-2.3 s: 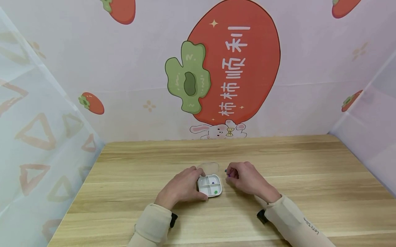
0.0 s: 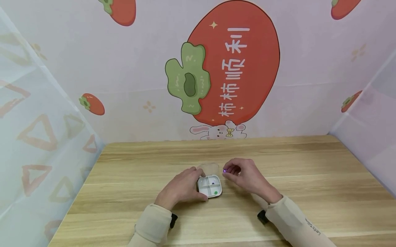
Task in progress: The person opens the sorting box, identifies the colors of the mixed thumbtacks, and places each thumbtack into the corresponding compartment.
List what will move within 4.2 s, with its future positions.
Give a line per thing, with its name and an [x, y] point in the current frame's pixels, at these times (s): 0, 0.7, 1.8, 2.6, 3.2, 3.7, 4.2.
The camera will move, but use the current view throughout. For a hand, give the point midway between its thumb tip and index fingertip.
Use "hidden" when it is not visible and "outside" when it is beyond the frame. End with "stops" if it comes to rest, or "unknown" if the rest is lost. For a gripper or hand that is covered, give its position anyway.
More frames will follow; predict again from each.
purple thumbtack: [225, 171] [220, 174] [215, 175] [214, 175] [212, 179] stops
right hand: [221, 174] [217, 177] [212, 179] [211, 179] [216, 176] [225, 173] [232, 171]

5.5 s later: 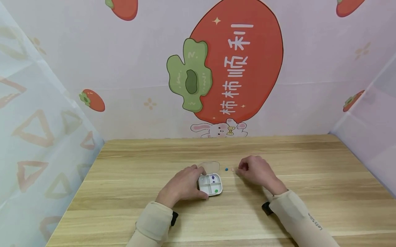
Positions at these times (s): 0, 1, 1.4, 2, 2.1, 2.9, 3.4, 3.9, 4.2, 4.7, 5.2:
blue thumbtack: hidden hidden hidden hidden hidden [236, 166] [234, 168] [229, 170] [226, 171] [221, 174] [213, 180]
right hand: [235, 172] [238, 172] [238, 170] [235, 169] [235, 169] [232, 170] [230, 172] [225, 174] [223, 175] [217, 179] [209, 184]

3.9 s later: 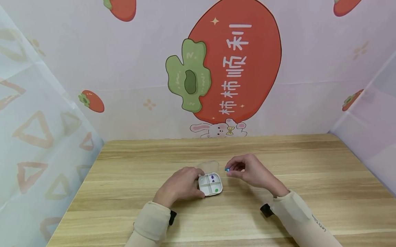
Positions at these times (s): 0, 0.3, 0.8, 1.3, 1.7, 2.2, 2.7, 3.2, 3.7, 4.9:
blue thumbtack: [228, 170] [226, 171] [221, 174] [212, 179] [209, 182] [208, 183] [208, 185] [207, 190] stops
right hand: [224, 174] [222, 175] [217, 179] [208, 184] [205, 186] [204, 187] [204, 188] [206, 187] [218, 175] [241, 164]

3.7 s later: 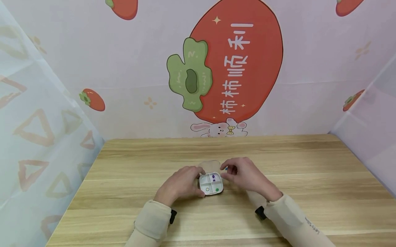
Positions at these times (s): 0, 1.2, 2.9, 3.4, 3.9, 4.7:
right hand: [219, 175] [242, 164] [242, 167] [242, 166] [239, 165] [235, 166]

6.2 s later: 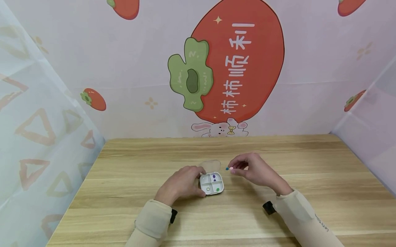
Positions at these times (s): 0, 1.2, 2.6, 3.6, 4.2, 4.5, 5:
pink thumbtack: [231, 168] [220, 177] [214, 176] [207, 179] stops
right hand: [228, 172] [216, 180] [210, 179] [219, 170] [234, 164] [233, 166] [238, 166]

